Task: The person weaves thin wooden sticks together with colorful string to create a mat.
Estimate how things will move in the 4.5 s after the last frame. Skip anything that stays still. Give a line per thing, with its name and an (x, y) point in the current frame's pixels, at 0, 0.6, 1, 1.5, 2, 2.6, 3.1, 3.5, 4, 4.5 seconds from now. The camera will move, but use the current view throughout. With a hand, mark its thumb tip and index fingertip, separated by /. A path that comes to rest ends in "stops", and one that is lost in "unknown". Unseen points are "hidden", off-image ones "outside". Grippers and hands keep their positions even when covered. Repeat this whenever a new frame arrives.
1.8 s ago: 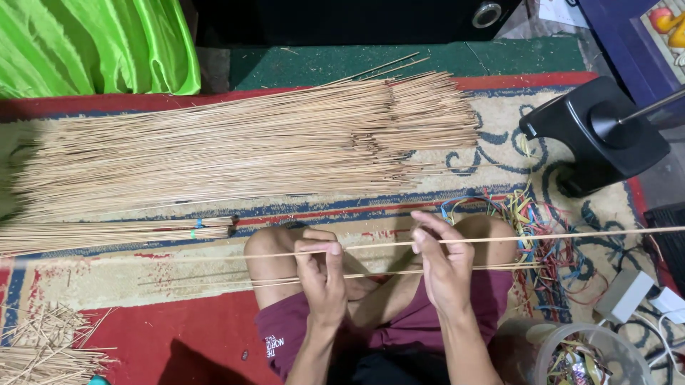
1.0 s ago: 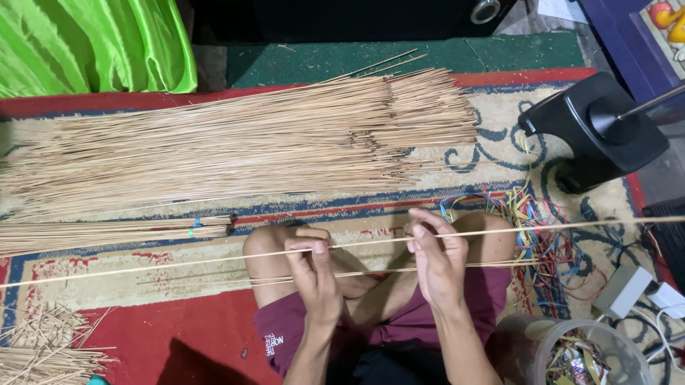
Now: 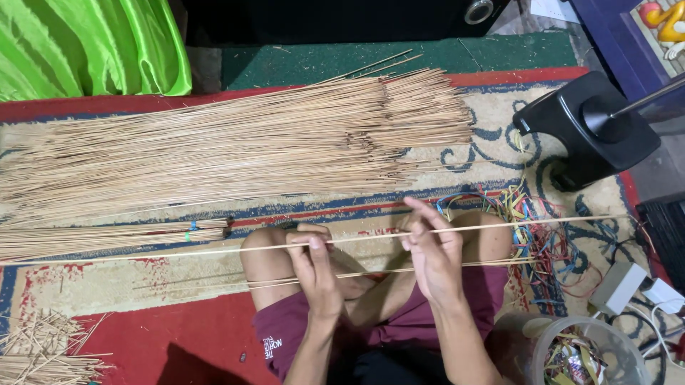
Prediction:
thin wooden stick: (312, 243) (293, 246) (262, 254) (258, 240) (246, 252) (233, 246) (220, 251) (221, 258) (222, 270) (220, 261)
left hand: (312, 240)/(320, 245) (319, 242)/(325, 245) (324, 245)/(330, 248) (308, 236)/(317, 238) (320, 241)/(327, 244) (320, 237)/(334, 236) (293, 240)/(307, 240) (291, 246)/(301, 244) (298, 250)/(310, 245) (290, 245)/(303, 243)
right hand: (411, 228)/(408, 199) (410, 231)/(404, 202) (402, 226)/(392, 214) (415, 226)/(406, 205) (405, 225)/(393, 218) (407, 233)/(397, 236) (417, 228)/(408, 223) (434, 239)/(407, 229) (432, 225)/(419, 217) (429, 227)/(414, 227)

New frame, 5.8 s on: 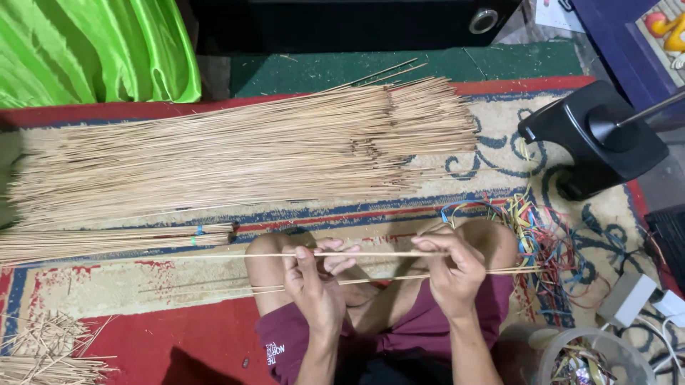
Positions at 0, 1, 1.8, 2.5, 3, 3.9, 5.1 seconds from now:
thin wooden stick: (230, 256) (228, 269) (227, 270) (239, 261) (235, 253) (233, 260) (252, 240)
left hand: (300, 250)/(313, 253) (294, 249)/(302, 250) (296, 253)/(307, 249) (316, 244)/(328, 242) (303, 240)/(316, 238) (308, 247)/(322, 243) (297, 235)/(315, 234)
right hand: (422, 243)/(420, 240) (430, 240)/(414, 234) (435, 226)/(435, 218) (415, 230)/(415, 231) (429, 225)/(436, 189) (451, 232)/(423, 218) (475, 230)/(473, 232)

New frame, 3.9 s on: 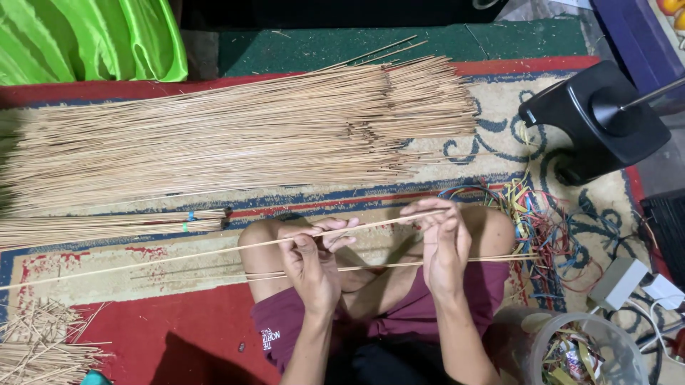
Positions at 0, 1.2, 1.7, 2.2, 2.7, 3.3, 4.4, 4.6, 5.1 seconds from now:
thin wooden stick: (223, 251) (243, 228) (260, 226) (244, 232) (234, 239) (272, 252) hidden hidden hidden
left hand: (302, 237)/(315, 232) (290, 223)/(309, 221) (277, 223)/(293, 220) (323, 232)/(336, 232) (314, 223)/(335, 220) (173, 252)/(128, 270) (321, 210)/(321, 208) (309, 201)/(306, 187) (296, 170)/(292, 170)
right hand: (451, 221)/(421, 206) (474, 218)/(472, 220) (483, 215)/(460, 229) (451, 234)/(430, 236) (448, 222)/(443, 214) (465, 244)/(466, 242) (382, 181)/(379, 176) (355, 173)/(354, 163) (366, 158)/(363, 158)

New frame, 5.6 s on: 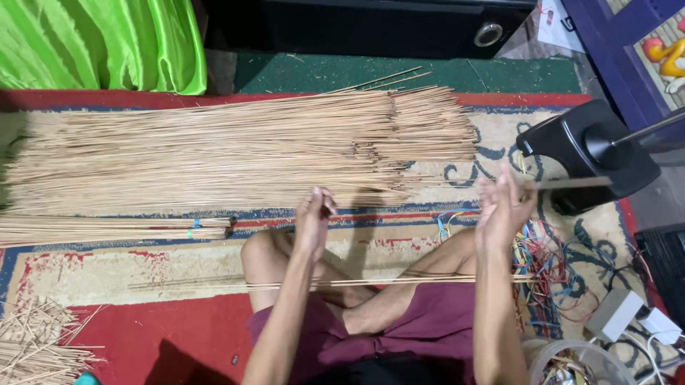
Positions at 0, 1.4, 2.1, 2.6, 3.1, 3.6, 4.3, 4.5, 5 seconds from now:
thin wooden stick: (428, 195) (512, 244) (506, 247) (503, 246) (499, 244) (466, 257) (506, 244) (486, 248) (474, 251)
left hand: (315, 189)/(330, 195) (351, 238)/(369, 237) (363, 250)/(371, 247) (354, 257)/(360, 257) (358, 265)/(368, 263) (352, 259)/(358, 258) (353, 254)/(368, 253) (343, 252)/(362, 251) (353, 244)/(368, 242)
right hand: (502, 177)/(528, 181) (444, 232)/(435, 236) (463, 239)/(456, 246) (460, 249)/(454, 254) (463, 238)/(455, 247) (469, 244)/(443, 272) (420, 245)/(412, 253) (420, 240)/(408, 227) (405, 242)/(410, 215)

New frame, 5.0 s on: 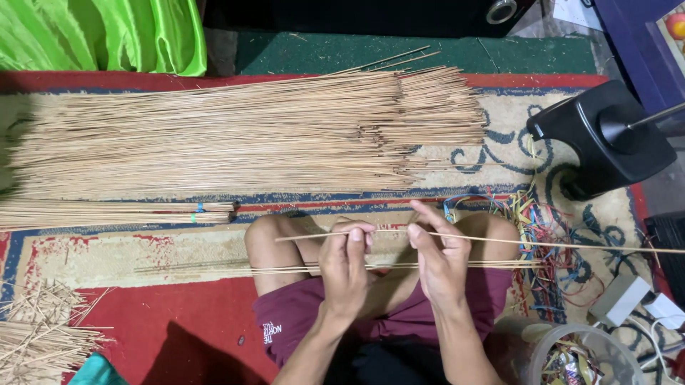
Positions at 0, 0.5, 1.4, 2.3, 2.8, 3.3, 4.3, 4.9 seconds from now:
thin wooden stick: (482, 238) (449, 230) (437, 230) (421, 216) (411, 223) (376, 218) (354, 232) (354, 233)
left hand: (358, 230)/(373, 228) (351, 226)/(368, 225) (362, 228)/(374, 227) (347, 206)/(353, 205) (352, 220)/(360, 215) (342, 216)/(362, 217) (352, 229)/(369, 229) (351, 232)/(355, 256)
right hand: (411, 229)/(416, 201) (406, 225)/(410, 193) (410, 225)/(416, 198) (428, 203)/(429, 186) (420, 215)/(421, 194) (447, 210)/(432, 200) (452, 219)/(435, 223) (430, 232)/(417, 225)

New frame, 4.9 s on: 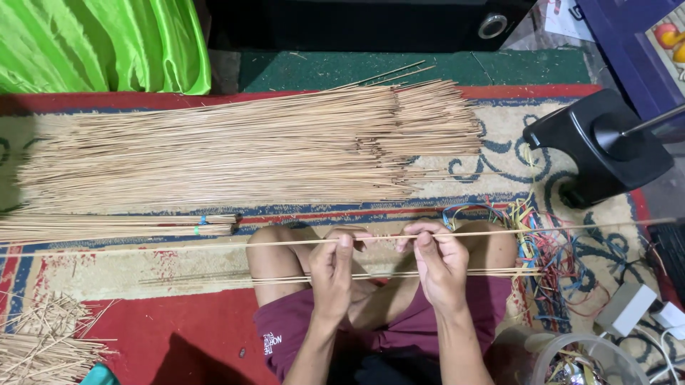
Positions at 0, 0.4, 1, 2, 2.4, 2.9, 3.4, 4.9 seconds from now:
thin wooden stick: (348, 240) (353, 252) (333, 237) (319, 240) (323, 239) (320, 236) (331, 233) (275, 245)
left hand: (345, 238)/(349, 262) (380, 245)/(388, 248) (351, 235)/(354, 234) (382, 240)/(343, 236) (341, 232)/(354, 236) (348, 231)/(364, 236) (331, 227)/(353, 229) (340, 234)/(354, 231)
right hand: (422, 238)/(410, 231) (418, 226)/(429, 243) (407, 230)/(396, 232) (410, 227)/(393, 232) (428, 229)/(412, 231) (411, 238)/(397, 232) (425, 228)/(419, 217) (418, 225)/(408, 225)

